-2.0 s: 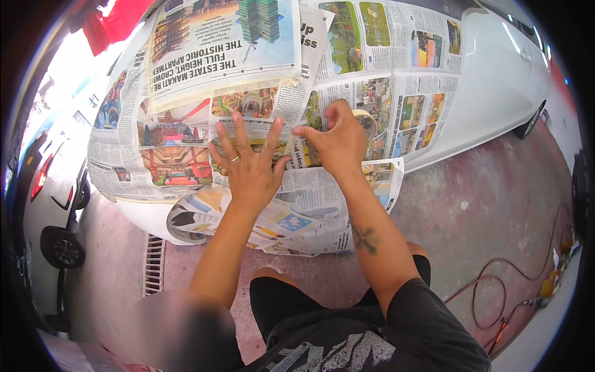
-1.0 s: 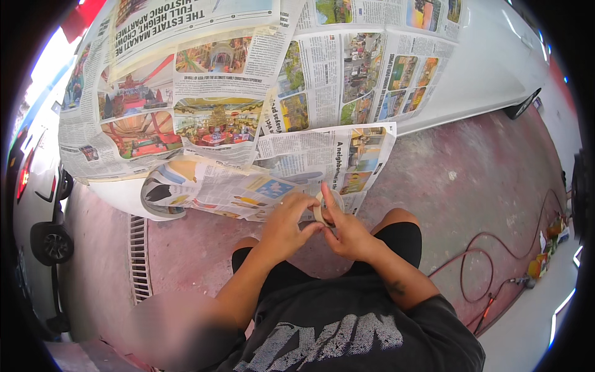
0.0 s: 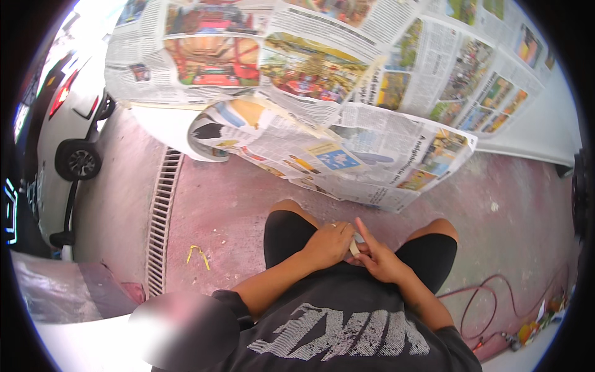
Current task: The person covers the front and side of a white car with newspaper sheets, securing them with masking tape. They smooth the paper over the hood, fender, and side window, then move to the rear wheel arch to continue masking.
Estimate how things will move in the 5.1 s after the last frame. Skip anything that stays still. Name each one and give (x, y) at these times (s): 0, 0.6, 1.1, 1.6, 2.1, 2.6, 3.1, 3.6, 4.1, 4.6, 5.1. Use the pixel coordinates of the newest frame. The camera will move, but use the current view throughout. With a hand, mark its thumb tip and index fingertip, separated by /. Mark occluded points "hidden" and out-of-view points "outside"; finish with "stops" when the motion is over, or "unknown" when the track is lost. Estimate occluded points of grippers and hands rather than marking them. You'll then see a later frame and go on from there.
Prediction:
masking tape roll: (355, 247) (355, 247) (385, 232) (458, 185) (477, 137) (463, 117) (463, 127) (463, 132) (482, 134) (417, 192) (376, 220)
newspaper sheet headlined 'A neighborhood': (402, 156) (402, 156) (402, 156) (402, 156) (396, 153) (389, 155) (383, 155) (387, 152) (394, 151) stops
short strip of masking tape: hidden hidden (372, 227) (421, 189) (427, 158) (431, 133) (433, 113) (432, 108) stops
left hand: (353, 239)/(347, 235) (352, 240)/(349, 235) (364, 222)/(356, 220) (398, 190)/(391, 188) (390, 181)/(406, 166) (391, 138)/(414, 116) (394, 137)/(415, 114) (396, 139)/(417, 115) (393, 139)/(415, 117) (405, 198)/(408, 179) (372, 232)/(372, 214)
right hand: (359, 258)/(360, 219) (361, 257)/(358, 220) (384, 229)/(385, 208) (455, 192)/(447, 183) (460, 143)/(476, 133) (449, 116)/(471, 112) (430, 111)/(430, 110) (429, 104)/(439, 120) (453, 103)/(468, 120) (410, 208)/(441, 177) (372, 234)/(387, 198)

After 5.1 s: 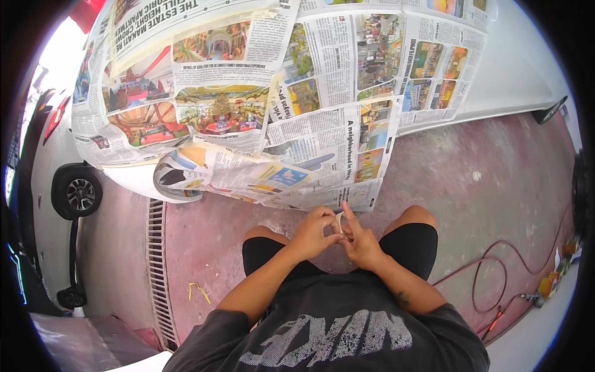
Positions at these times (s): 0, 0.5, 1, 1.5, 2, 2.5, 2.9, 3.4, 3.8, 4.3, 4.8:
masking tape roll: (342, 224) (332, 235) (331, 224) (328, 223) (433, 104) hidden hidden outside hidden (467, 9) (493, 278)
short strip of masking tape: hidden hidden hidden hidden (337, 110) outside hidden outside outside hidden hidden
left hand: (340, 237)/(336, 219) (321, 231)/(320, 226) (322, 221)/(319, 212) (321, 222)/(317, 218) (326, 132)/(310, 139) outside outside outside outside outside (119, 310)/(122, 294)
right hand: (342, 239)/(348, 201) (331, 249)/(325, 213) (329, 239)/(328, 204) (328, 236)/(328, 201) (450, 103)/(457, 90) outside unknown

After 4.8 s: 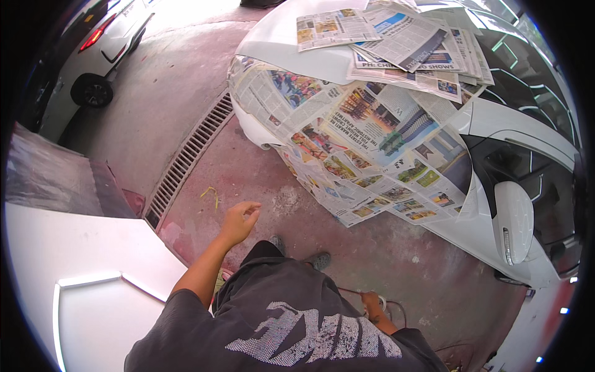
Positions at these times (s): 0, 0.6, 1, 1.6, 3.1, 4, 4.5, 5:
masking tape roll: (380, 303) (351, 251) (360, 225) (381, 145) hidden hidden hidden (293, 40)
newspaper sheet with blue Business banner and dark advert: (402, 39) (402, 39) (402, 39) (402, 39) hidden (460, 215) (501, 110) (281, 0)
newspaper sheet with blue and yellow city advert: hidden hidden hidden hidden (377, 14) (398, 24) outside outside
left hand: (257, 214)/(258, 206) (174, 218)/(176, 214) (154, 219)/(156, 217) (164, 204)/(166, 201) (291, 63)/(299, 52) (369, 69)/(380, 61) (391, 49)/(395, 49) (241, 24)/(270, 26)
right hand: (360, 297)/(361, 294) (338, 236)/(340, 236) (326, 235)/(325, 231) (339, 133)/(355, 124) (494, 6)/(513, 23) (437, 303)/(442, 314) (435, 186)/(458, 207) (265, 46)/(256, 29)

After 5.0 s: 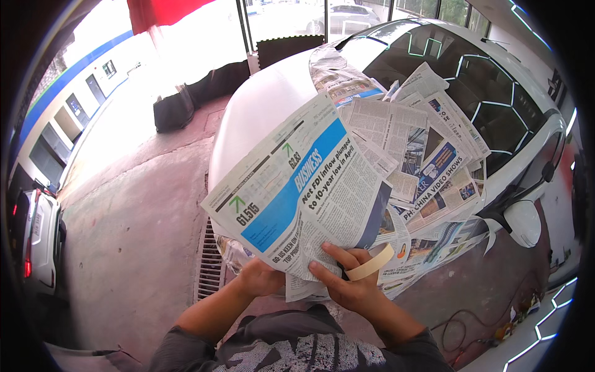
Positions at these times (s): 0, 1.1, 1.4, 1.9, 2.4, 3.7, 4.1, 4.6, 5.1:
newspaper sheet with blue Business banner and dark advert: (297, 191) (128, 212) (153, 199) (168, 147) (172, 133) (209, 92) (218, 78) (349, 50) (351, 54)
newspaper sheet with blue and yellow city advert: (302, 288) (105, 227) (125, 199) (141, 148) (143, 109) (196, 62) (209, 60) (243, 47) (278, 42)
left hand: (281, 262)/(306, 237) (127, 264)/(125, 256) (132, 225)/(133, 218) (143, 177)/(146, 170) (149, 126)/(151, 124) (195, 72)/(197, 72) (215, 68)/(217, 69) (243, 54)/(243, 56) (278, 46)/(279, 48)
right hand: (325, 272)/(311, 264) (146, 221)/(141, 232) (164, 208)/(162, 212) (172, 157)/(176, 160) (183, 130)/(189, 131) (210, 88)/(213, 90) (227, 70)/(230, 71) (339, 55)/(342, 58) (338, 60)/(348, 62)

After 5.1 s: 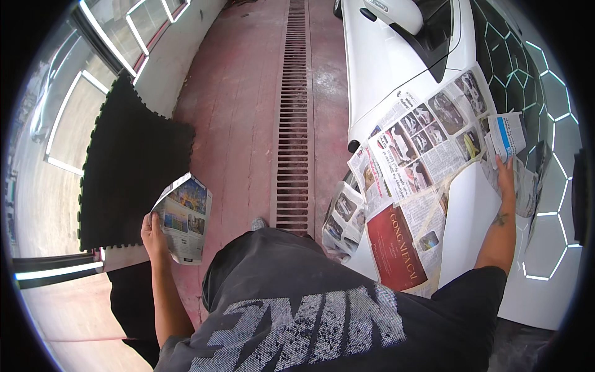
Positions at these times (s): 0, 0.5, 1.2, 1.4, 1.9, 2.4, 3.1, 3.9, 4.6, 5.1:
masking tape roll: hidden hidden (345, 232) (335, 238) (297, 237) (220, 231) hidden hidden (165, 188) (180, 140)
newspaper sheet with blue Business banner and dark advert: (507, 135) (502, 165) stops
newspaper sheet with blue and yellow city advert: (183, 219) (253, 92) (313, 82) (310, 70) (325, 57) (335, 73) hidden hidden hidden hidden
creased newspaper sheet with car photos and tape: (344, 219) (344, 219) (341, 216) (339, 222) (324, 245) (274, 221) (273, 183) (224, 212) (222, 178) (208, 164)
left hand: (157, 213)/(164, 211) (239, 83)/(244, 87) (304, 51)/(301, 58) (305, 39)/(301, 46) (322, 31)/(320, 37) (332, 48)/(333, 52) (276, 134)/(298, 139) (214, 174)/(229, 188) (190, 156)/(211, 165) (178, 141)/(187, 158)
right hand: (502, 157)/(514, 156) (350, 225)/(350, 229) (359, 217)/(355, 218) (351, 224)/(347, 224) (312, 224)/(307, 225) (237, 221)/(232, 223) (253, 203)/(248, 194) (202, 229)/(213, 231) (153, 159)/(189, 206) (166, 119)/(194, 125)

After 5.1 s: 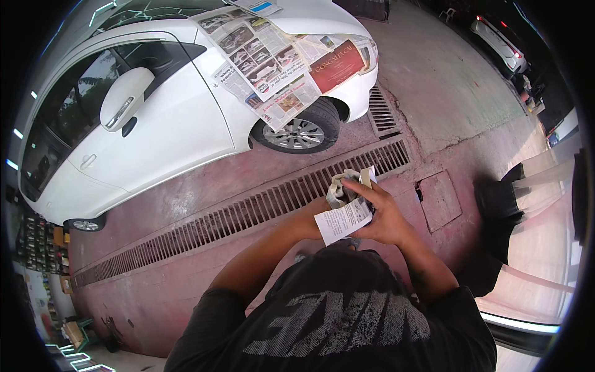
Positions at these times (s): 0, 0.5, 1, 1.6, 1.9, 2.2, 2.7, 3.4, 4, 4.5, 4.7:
masking tape roll: (365, 179) hidden hidden hidden hidden (413, 245) (343, 199) (432, 145) (416, 137) (404, 132) (417, 125)
newspaper sheet with blue and yellow city advert: hidden hidden (309, 229) (257, 176) (268, 163) (286, 184) (290, 201) (356, 173) (367, 145) (382, 170) (395, 156)
creased newspaper sheet with car photos and tape: (346, 205) (363, 192) (430, 207) hidden hidden hidden hidden hidden hidden hidden hidden
left hand: (349, 227)/(360, 208) (342, 222)/(329, 169) (309, 210)/(309, 165) (240, 170)/(239, 164) (246, 160)/(245, 164) (278, 182)/(279, 184) (276, 197)/(288, 196) (238, 173)/(222, 160) (381, 189)/(374, 188) (345, 160)/(340, 161) (358, 136)/(359, 127)
right hand: (343, 236)/(344, 177) (369, 203)/(376, 179) (438, 195)/(434, 199) (408, 308)/(412, 310) (401, 293)/(402, 295) (390, 250)/(398, 238) (325, 226)/(319, 213) (419, 161)/(420, 160) (395, 137)/(388, 139) (392, 150)/(392, 141) (399, 141)/(398, 133)

